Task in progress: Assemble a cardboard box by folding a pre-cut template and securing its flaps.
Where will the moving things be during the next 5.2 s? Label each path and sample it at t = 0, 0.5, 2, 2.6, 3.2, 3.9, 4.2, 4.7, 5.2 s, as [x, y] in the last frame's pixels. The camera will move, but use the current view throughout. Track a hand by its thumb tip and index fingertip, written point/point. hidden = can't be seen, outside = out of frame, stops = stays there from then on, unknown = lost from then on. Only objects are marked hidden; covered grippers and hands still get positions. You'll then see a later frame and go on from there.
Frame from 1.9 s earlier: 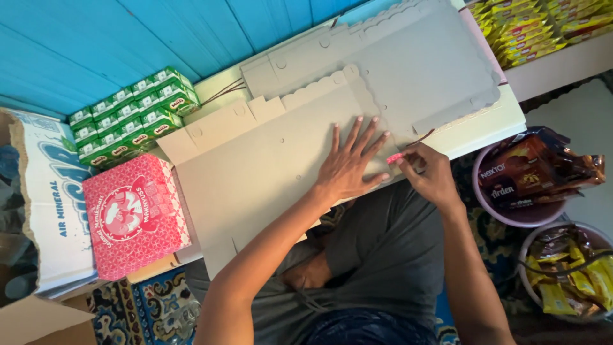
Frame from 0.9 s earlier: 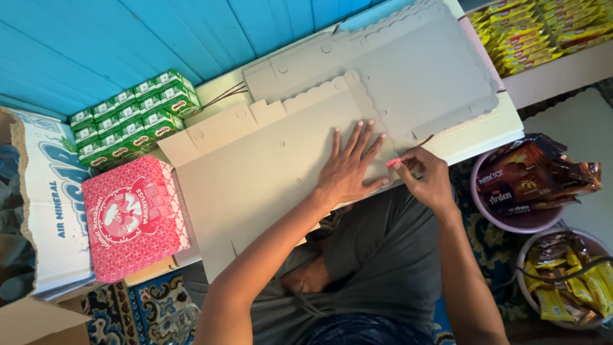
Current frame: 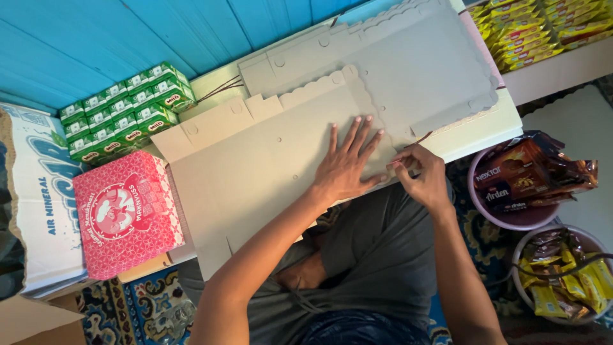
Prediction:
left hand: [387, 177]/[382, 131] [385, 178]/[383, 131] [346, 99]/[354, 68] [345, 103]/[348, 79] [343, 96]/[347, 71] [364, 107]/[349, 83] stops
right hand: [393, 163]/[395, 160] [389, 159]/[396, 159] [392, 162]/[394, 149] [385, 167]/[383, 154] [387, 163]/[385, 150] [406, 165]/[394, 154] [405, 171]/[394, 157] [405, 164]/[395, 160] [397, 158]/[397, 158]

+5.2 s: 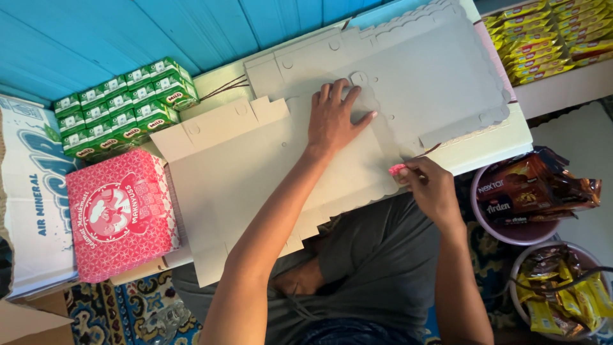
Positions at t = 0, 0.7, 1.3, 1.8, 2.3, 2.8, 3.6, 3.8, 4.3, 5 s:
left hand: [371, 115]/[358, 90] [368, 112]/[357, 91] [362, 108]/[359, 93] [350, 193]/[346, 179] [343, 213]/[335, 198] [337, 201]/[334, 198] [336, 196]/[332, 198] [337, 198]/[331, 200] [338, 200]/[334, 200] [338, 201]/[336, 194]
right hand: [403, 169]/[403, 169] [407, 175]/[400, 174] [403, 179]/[400, 170] [401, 174]/[402, 171] [389, 200]/[383, 183] [384, 181]/[384, 176] [383, 175]/[388, 176] [384, 186]/[385, 180] [379, 182]/[377, 180] [376, 187]/[371, 179]

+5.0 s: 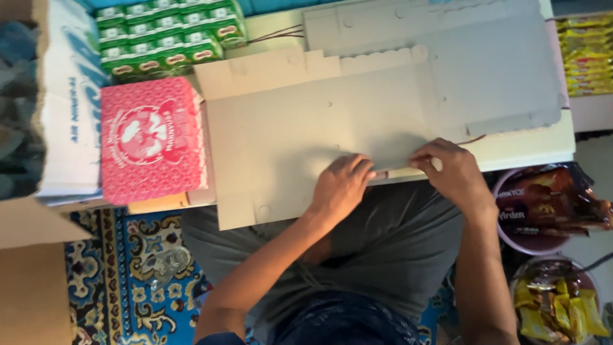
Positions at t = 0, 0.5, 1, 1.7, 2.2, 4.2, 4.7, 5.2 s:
flat die-cut cardboard box template: [321, 129] [316, 130] [316, 130] [321, 127] [317, 121] [323, 143] [327, 138] [330, 136]
left hand: [373, 173]/[372, 165] [349, 249]/[350, 234] [343, 248]/[333, 225] [341, 243]/[330, 213] [348, 243]/[336, 212] unknown
right hand: [413, 166]/[411, 158] [382, 128]/[392, 110] [302, 36]/[298, 29] [295, 63]/[293, 45] [292, 43]/[289, 44] [413, 50]/[411, 62] [420, 35]/[417, 59] [412, 60]/[417, 54]

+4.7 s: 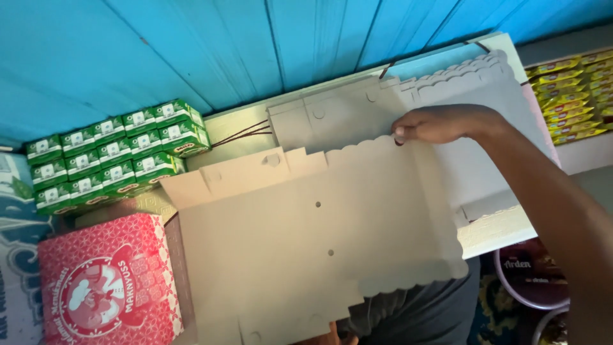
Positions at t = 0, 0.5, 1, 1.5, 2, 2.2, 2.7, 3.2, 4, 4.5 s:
flat die-cut cardboard box template: [311, 233] [314, 227] [318, 227] [327, 224] [328, 224] [327, 223] [306, 230] stops
right hand: [394, 126]/[395, 142] [390, 153]/[394, 137] [322, 147]/[321, 119] [229, 182]/[211, 156] [217, 177]/[209, 165] [212, 177]/[206, 169] [270, 241]/[259, 222] [457, 256]/[445, 234] [428, 269]/[430, 259] [432, 261]/[432, 261]

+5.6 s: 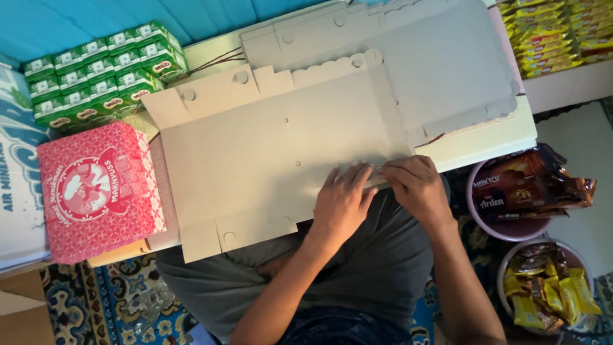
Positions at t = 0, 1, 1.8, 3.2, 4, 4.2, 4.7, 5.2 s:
left hand: [377, 188]/[372, 166] [346, 200]/[315, 160] [347, 201]/[316, 160] [352, 196]/[339, 176] [343, 186]/[335, 177] [357, 186]/[346, 175] [357, 181]/[341, 177] [342, 193]/[335, 182]
right hand: [385, 169]/[381, 167] [337, 186]/[339, 184] [346, 194]/[345, 183] [392, 175]/[394, 167] [384, 170]/[389, 165] [382, 179]/[383, 169] [364, 182]/[367, 171] [363, 176]/[364, 170]

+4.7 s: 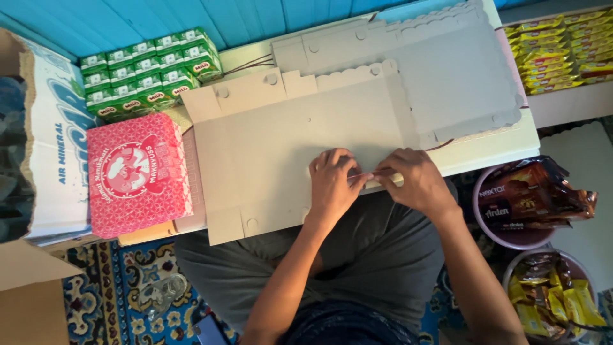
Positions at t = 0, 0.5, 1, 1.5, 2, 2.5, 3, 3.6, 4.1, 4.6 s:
left hand: [369, 177]/[354, 174] [356, 186]/[350, 176] [321, 211]/[305, 183] [323, 216]/[305, 182] [320, 209]/[305, 184] [317, 193]/[309, 189] [314, 182]/[299, 147] [329, 200]/[305, 150] stops
right hand: [376, 179]/[378, 169] [374, 173]/[376, 168] [348, 198]/[346, 176] [338, 207]/[331, 179] [336, 201]/[333, 177] [337, 190]/[337, 177] [327, 183]/[328, 174] [325, 189]/[318, 174] [328, 195]/[329, 179] [332, 184]/[337, 177]

